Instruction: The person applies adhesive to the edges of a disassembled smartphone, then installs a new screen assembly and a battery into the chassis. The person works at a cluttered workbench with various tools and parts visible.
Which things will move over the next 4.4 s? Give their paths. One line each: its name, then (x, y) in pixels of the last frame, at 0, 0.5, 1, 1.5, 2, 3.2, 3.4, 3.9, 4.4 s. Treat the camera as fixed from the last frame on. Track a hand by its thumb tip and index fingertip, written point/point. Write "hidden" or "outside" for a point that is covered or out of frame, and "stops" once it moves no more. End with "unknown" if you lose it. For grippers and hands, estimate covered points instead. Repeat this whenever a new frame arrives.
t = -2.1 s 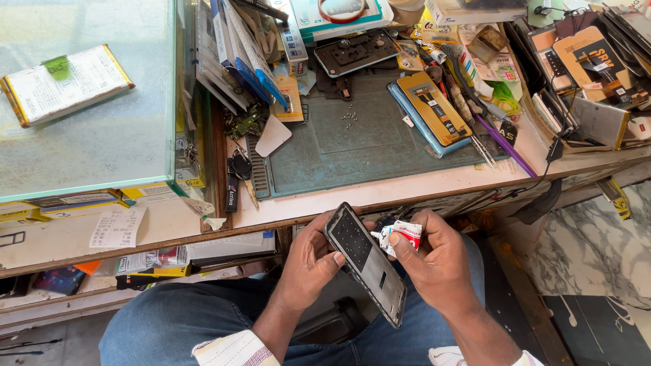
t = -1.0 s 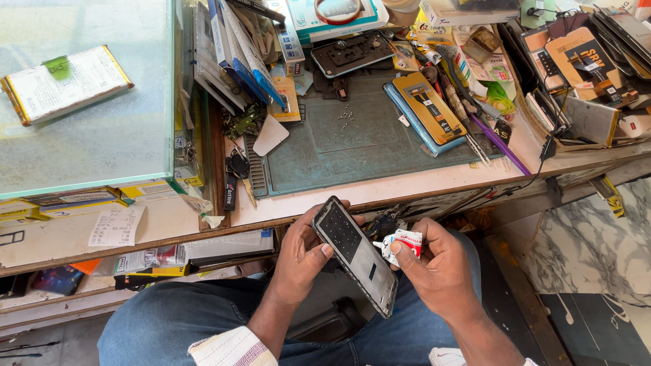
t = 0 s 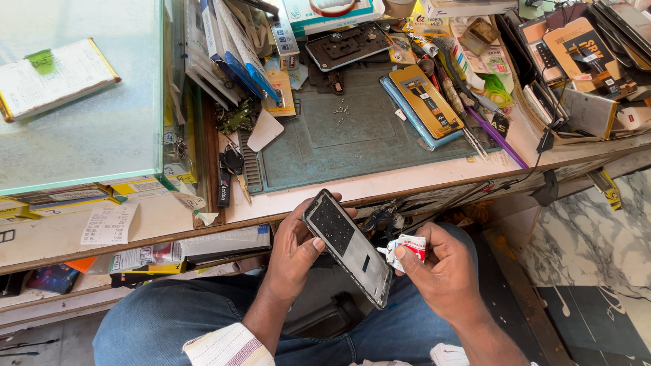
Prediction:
smartphone chassis: (348, 249) (346, 248) (349, 249) (348, 249) (347, 249) (354, 249) (356, 252) (353, 258) (350, 263)
red and white glue tube: (406, 251) (409, 254) (413, 257) (415, 258) (410, 258) (412, 258) (409, 260) (408, 270) (407, 279)
left hand: (324, 240)/(335, 198) (324, 238)/(335, 197) (326, 240)/(336, 198) (327, 240)/(337, 198) (326, 242)/(334, 198) (347, 274)/(348, 203) (345, 285)/(353, 209) (342, 294)/(350, 211) (340, 294)/(346, 212)
right hand: (398, 251)/(404, 255) (403, 254)/(410, 260) (405, 259)/(413, 263) (408, 259)/(414, 264) (403, 258)/(412, 264) (404, 257)/(413, 265) (402, 259)/(411, 265) (402, 269)/(411, 275) (401, 278)/(409, 284)

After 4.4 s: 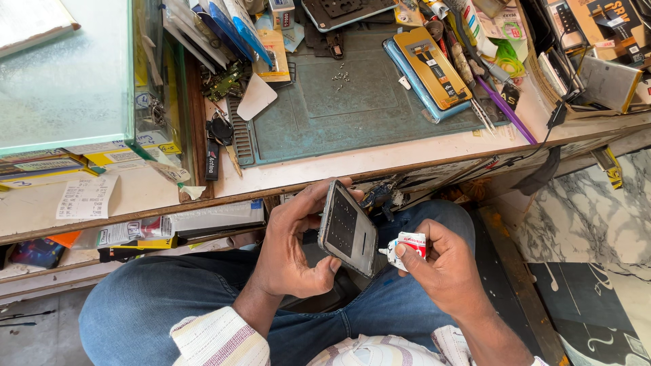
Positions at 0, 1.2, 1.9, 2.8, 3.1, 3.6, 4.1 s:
smartphone chassis: (348, 230) (353, 231) (360, 240) (360, 247) (359, 246) (356, 246) (347, 243)
red and white glue tube: (406, 249) (410, 266) (439, 252) (420, 254) (418, 255) (420, 258) (425, 259)
left hand: (337, 261)/(344, 177) (346, 263)/(344, 182) (350, 264)/(342, 181) (349, 253)/(352, 186) (348, 252)/(352, 186) (346, 252)/(349, 185) (326, 245)/(337, 181)
right hand: (400, 248)/(407, 254) (401, 267)/(409, 271) (434, 256)/(438, 258) (415, 259)/(415, 251) (412, 258)/(413, 253) (415, 262)/(414, 256) (427, 263)/(422, 254)

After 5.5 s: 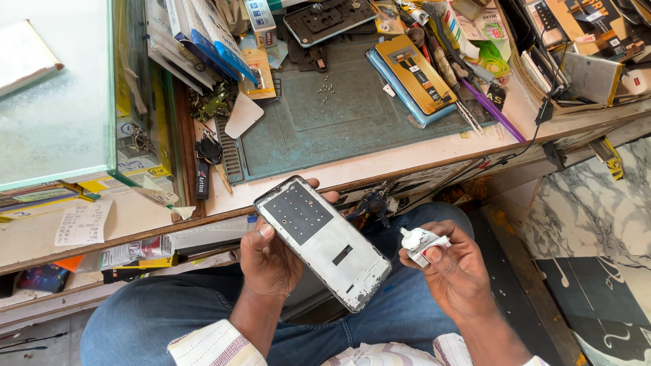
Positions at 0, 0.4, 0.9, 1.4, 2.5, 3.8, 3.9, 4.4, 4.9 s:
smartphone chassis: (322, 243) (327, 241) (327, 241) (329, 261) (328, 262) (322, 258) (322, 259) (323, 261) (326, 264)
red and white glue tube: (423, 244) (421, 240) (422, 238) (416, 235) (335, 187) (328, 188) (329, 189) (333, 191) (337, 198)
left hand: (271, 227)/(309, 183) (277, 221)/(314, 185) (276, 222)/(314, 186) (281, 230)/(332, 191) (282, 245)/(314, 201) (280, 245)/(311, 192) (281, 246)/(313, 193) (285, 248)/(318, 195) (293, 256)/(325, 199)
right hand: (437, 250)/(431, 237) (432, 250)/(429, 236) (428, 245)/(427, 232) (425, 240)/(421, 228) (347, 212)/(343, 190) (373, 166)/(363, 152) (376, 166)/(366, 152) (380, 170)/(368, 160) (380, 173)/(369, 168)

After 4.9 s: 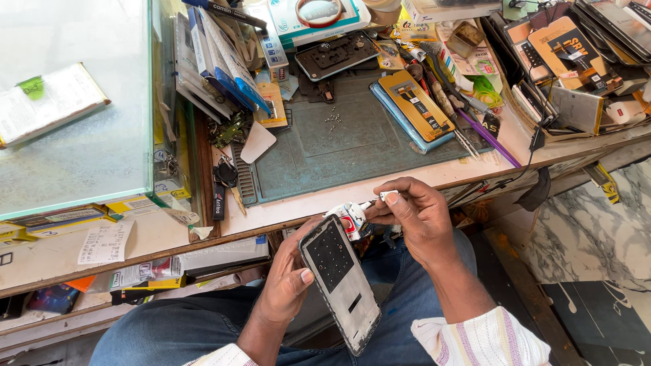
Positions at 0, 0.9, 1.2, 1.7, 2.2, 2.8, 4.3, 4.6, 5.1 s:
smartphone chassis: (340, 284) (340, 282) (343, 283) (341, 283) (341, 285) (336, 283) (334, 282) (331, 281) (327, 264)
red and white glue tube: (351, 220) (349, 222) (353, 224) (350, 224) (351, 218) (359, 88) stops
replacement screen with yellow backing: (416, 106) (416, 106) (416, 106) (416, 106) (416, 106) (416, 106) (418, 108) (473, 86) (466, 107)
small white glue cap: (389, 194) (386, 203) (368, 217) (366, 216) hidden hidden (362, 69) stops
left hand: (311, 274)/(337, 221) (313, 275)/(326, 222) (317, 276)/(334, 223) (317, 277)/(332, 225) (311, 274)/(338, 222) (303, 271)/(335, 218) (300, 270)/(331, 220) (295, 270)/(327, 220) (293, 267)/(315, 204)
right hand: (390, 197)/(380, 193) (384, 208)/(376, 204) (368, 210)/(374, 218) (365, 215)/(378, 221) (376, 203)/(378, 209) (370, 94)/(376, 95) (424, 103)/(427, 96) (493, 84)/(462, 70) (494, 107)/(458, 73)

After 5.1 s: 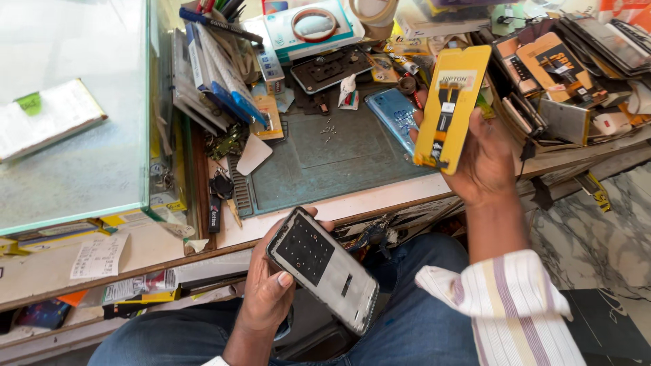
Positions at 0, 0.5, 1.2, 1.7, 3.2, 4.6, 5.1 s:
smartphone chassis: (323, 270) (311, 262) (310, 261) (305, 257) (311, 266) stops
replacement screen with yellow backing: (451, 109) (436, 154) (400, 239) (382, 252) (312, 269) (297, 274) (292, 277)
left hand: (290, 274)/(310, 211) (282, 277)/(293, 207) (286, 279)/(292, 208) (283, 276)/(283, 208) (302, 274)/(303, 218) (304, 269)/(304, 222) (307, 276)/(306, 224)
right hand: (480, 111)/(444, 79) (448, 177)/(455, 117) (414, 286)/(414, 207) (400, 300)/(398, 216) (336, 299)/(334, 237) (326, 303)/(324, 242) (323, 304)/(322, 246)

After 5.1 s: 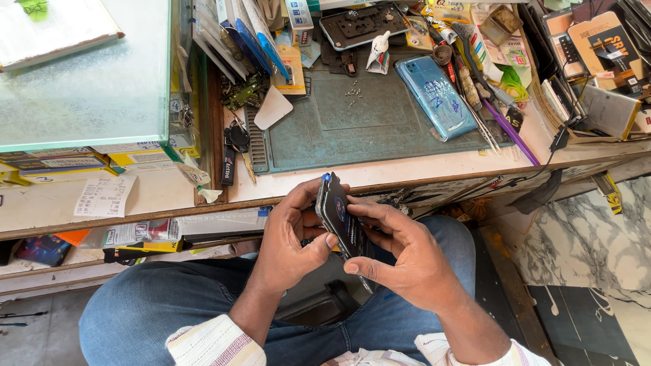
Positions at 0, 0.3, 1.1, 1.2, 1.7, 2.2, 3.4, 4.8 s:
smartphone chassis: (336, 230) (335, 231) (337, 237) (335, 236) (328, 237) (336, 243) (358, 247) (376, 220)
replacement screen with yellow backing: (346, 229) (345, 229) (344, 234) (343, 233) (330, 233) (338, 240) (361, 243) hidden
left hand: (338, 236)/(335, 184) (338, 237)/(335, 185) (337, 235)/(334, 181) (337, 234)/(332, 181) (290, 220)/(316, 173) (290, 216)/(325, 177) (308, 223)/(338, 186) (333, 201)/(338, 203)
right hand: (348, 267)/(349, 208) (350, 269)/(349, 210) (352, 268)/(346, 214) (355, 267)/(345, 214) (392, 330)/(362, 216) (381, 263)/(368, 237) (394, 285)/(424, 273) (400, 262)/(387, 233)

